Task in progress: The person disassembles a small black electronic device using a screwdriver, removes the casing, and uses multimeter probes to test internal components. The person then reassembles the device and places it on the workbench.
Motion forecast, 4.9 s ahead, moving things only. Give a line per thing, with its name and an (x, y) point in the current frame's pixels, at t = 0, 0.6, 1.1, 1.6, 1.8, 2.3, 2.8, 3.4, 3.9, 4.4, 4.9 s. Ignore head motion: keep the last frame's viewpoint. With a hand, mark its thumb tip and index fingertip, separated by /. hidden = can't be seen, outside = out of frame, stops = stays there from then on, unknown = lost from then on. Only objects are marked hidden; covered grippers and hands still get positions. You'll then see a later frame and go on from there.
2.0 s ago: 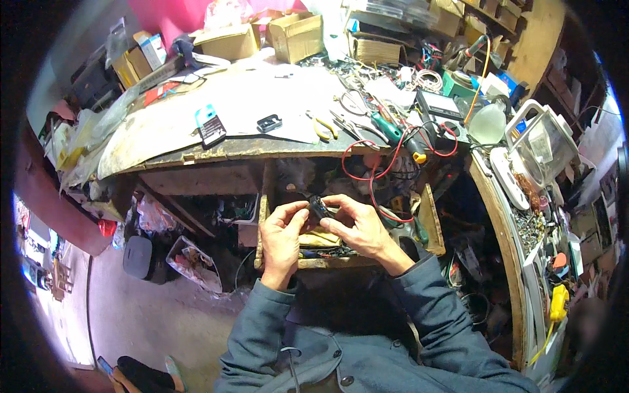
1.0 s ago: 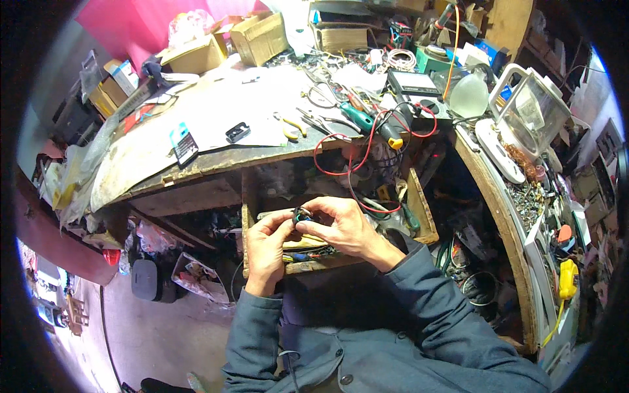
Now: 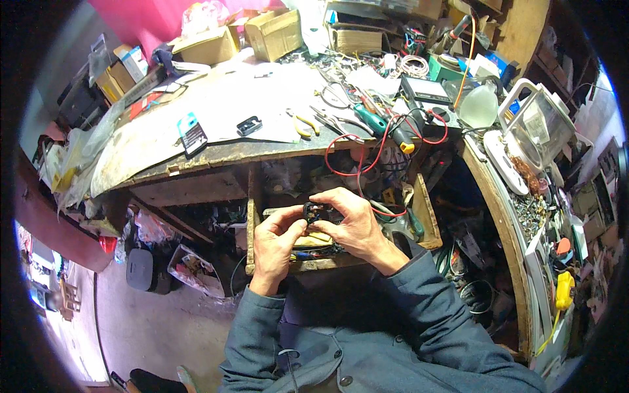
left hand: (304, 222)/(304, 208) (307, 222)/(303, 206) (306, 223)/(302, 208) (311, 226)/(304, 206) (318, 232)/(309, 205) (313, 227)/(307, 208) (301, 219)/(296, 202) (309, 227)/(304, 210) stops
right hand: (316, 223)/(317, 199) (318, 222)/(319, 195) (318, 220)/(321, 209) (320, 217)/(320, 210) (319, 219)/(320, 212) (319, 216)/(319, 210) (320, 215)/(322, 209) (318, 224)/(321, 219) (317, 223)/(320, 222) (318, 224)/(319, 220) (319, 216)/(320, 215)

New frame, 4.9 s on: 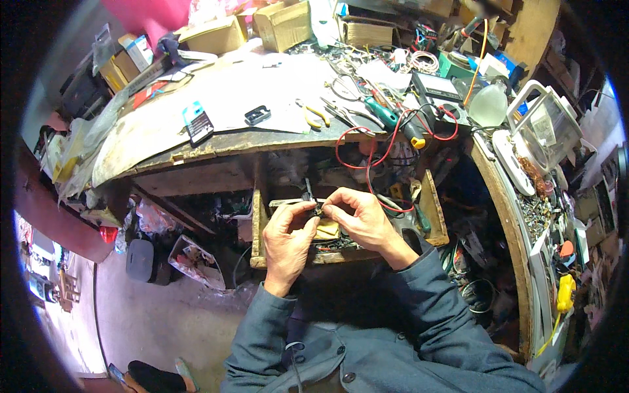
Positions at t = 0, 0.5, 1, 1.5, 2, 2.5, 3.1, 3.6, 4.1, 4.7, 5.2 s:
black plug body with short cable: (316, 208) (316, 208) (312, 206) (309, 208) (307, 213) (303, 213) (302, 204) stops
left hand: (317, 221)/(312, 205) (320, 221)/(315, 206) (312, 216)/(304, 199) (304, 213)/(298, 191) (297, 211)/(297, 194) (291, 209)/(291, 193) (311, 216)/(298, 188) (312, 215)/(299, 188) (309, 212)/(298, 187) (306, 212)/(299, 188) (285, 194)/(300, 190)
right hand: (327, 209)/(327, 208) (325, 212)/(327, 210) (333, 199)/(335, 193) (341, 189)/(343, 184) (338, 194)/(342, 192) (332, 201)/(334, 199) (334, 198)/(335, 197) (334, 200)/(335, 199) (333, 202)/(335, 203) (335, 196)/(336, 195) (332, 183)/(335, 175)

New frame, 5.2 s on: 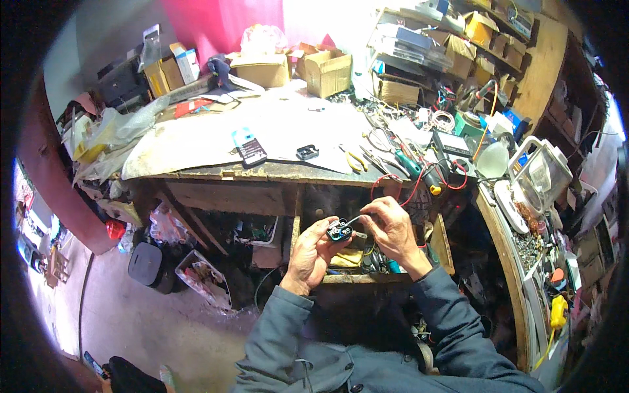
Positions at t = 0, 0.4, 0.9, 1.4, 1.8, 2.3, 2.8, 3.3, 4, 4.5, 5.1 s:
black plug body with short cable: (339, 231) (324, 225) (323, 223) (323, 222) (322, 223) (323, 224) (325, 228) (325, 229) (326, 228) (333, 229) (337, 230)
black plastic plug cover: (308, 152) (308, 152) (305, 145) (352, 216) (349, 238) (347, 237) (347, 236) (348, 236) stops
left hand: (324, 222)/(336, 220) (312, 219)/(322, 215) (311, 219)/(321, 213) (311, 220)/(317, 211) (310, 221)/(316, 210) (311, 224)/(320, 214) (312, 228)/(320, 215) (315, 229)/(320, 215) (318, 232)/(321, 215) (330, 236)/(329, 217) (336, 240)/(331, 219)
right hand: (364, 217)/(367, 211) (323, 161)/(321, 141) (313, 157)/(311, 139) (355, 226)/(350, 207) (352, 250)/(344, 225) (352, 250)/(343, 223) (351, 250)/(342, 220) (353, 250)/(344, 222) (357, 236)/(348, 220) (357, 231)/(351, 217) (355, 230)/(349, 221)

